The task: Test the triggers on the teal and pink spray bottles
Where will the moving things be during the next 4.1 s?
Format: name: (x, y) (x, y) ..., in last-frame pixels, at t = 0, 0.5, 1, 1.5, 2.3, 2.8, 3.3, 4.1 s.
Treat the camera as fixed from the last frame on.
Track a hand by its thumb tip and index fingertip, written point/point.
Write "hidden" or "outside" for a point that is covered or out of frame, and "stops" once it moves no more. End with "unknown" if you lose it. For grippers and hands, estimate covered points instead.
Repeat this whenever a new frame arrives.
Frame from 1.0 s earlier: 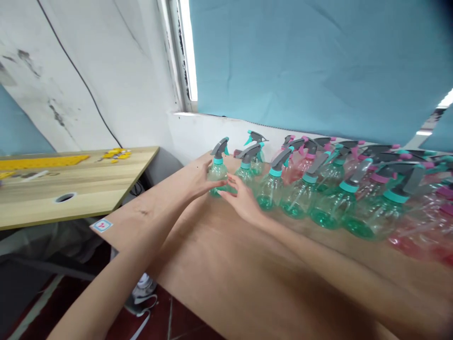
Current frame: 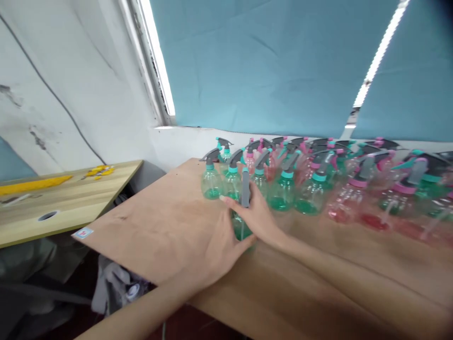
teal spray bottle with grey head: (243, 210) (413, 230) (435, 224) (422, 218) (430, 219) (422, 219) (417, 220) (416, 221)
right hand: (225, 198)/(236, 180) (358, 202)/(351, 190) (403, 208)/(419, 210) (392, 205)/(404, 211) (393, 200)/(413, 210) (385, 202)/(372, 198) (384, 203)/(377, 203) (384, 202)/(376, 202)

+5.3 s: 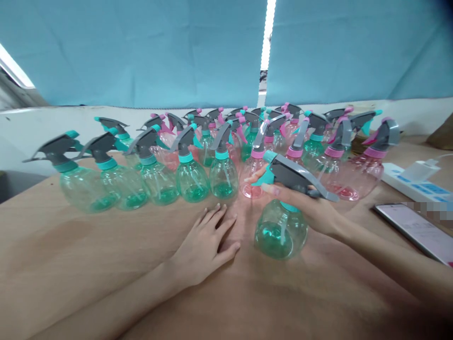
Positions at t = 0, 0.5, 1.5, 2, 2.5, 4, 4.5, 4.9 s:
right hand: (263, 187)/(264, 193) (263, 191)/(259, 192) (266, 196)/(252, 185) (270, 197)/(261, 200) (275, 198)/(289, 213) (270, 195)/(253, 185) (272, 199)/(253, 186) (271, 198)/(255, 190)

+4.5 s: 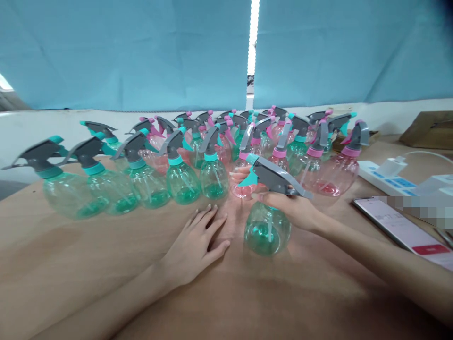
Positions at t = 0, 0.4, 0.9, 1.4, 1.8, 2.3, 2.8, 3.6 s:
right hand: (256, 198)/(239, 187) (255, 198)/(240, 191) (260, 196)/(261, 210) (256, 198)/(239, 181) (253, 198)/(241, 189) (255, 202)/(244, 194) (257, 202)/(253, 201) (262, 203)/(259, 201)

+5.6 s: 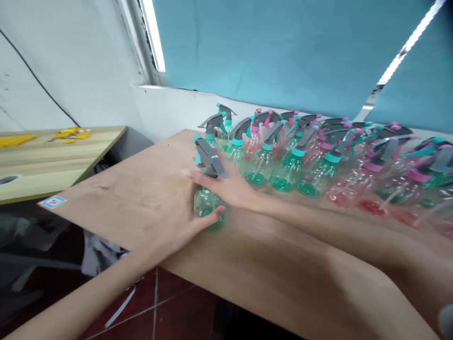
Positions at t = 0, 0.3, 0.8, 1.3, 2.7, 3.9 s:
teal spray bottle with grey head: (210, 194) (177, 182) (173, 155) (184, 149) stops
teal spray bottle with grey head: (218, 142) (218, 142) (218, 142) (206, 150) (254, 194) (364, 222)
right hand: (191, 178)/(196, 162) (196, 172)/(197, 152) (198, 123)/(206, 110) (184, 121)/(207, 134) (269, 181)/(254, 139) (384, 196)/(374, 182)

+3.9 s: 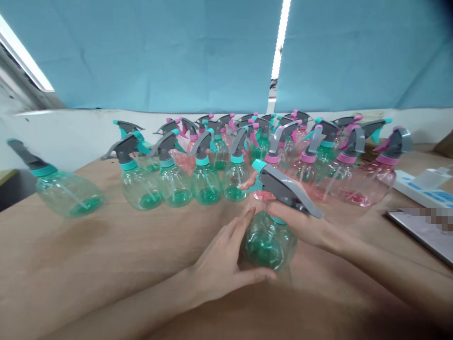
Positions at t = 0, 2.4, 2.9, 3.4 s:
teal spray bottle with grey head: (273, 227) hidden (283, 221) (285, 222)
left hand: (278, 282)/(256, 206) (242, 248)/(245, 223) stops

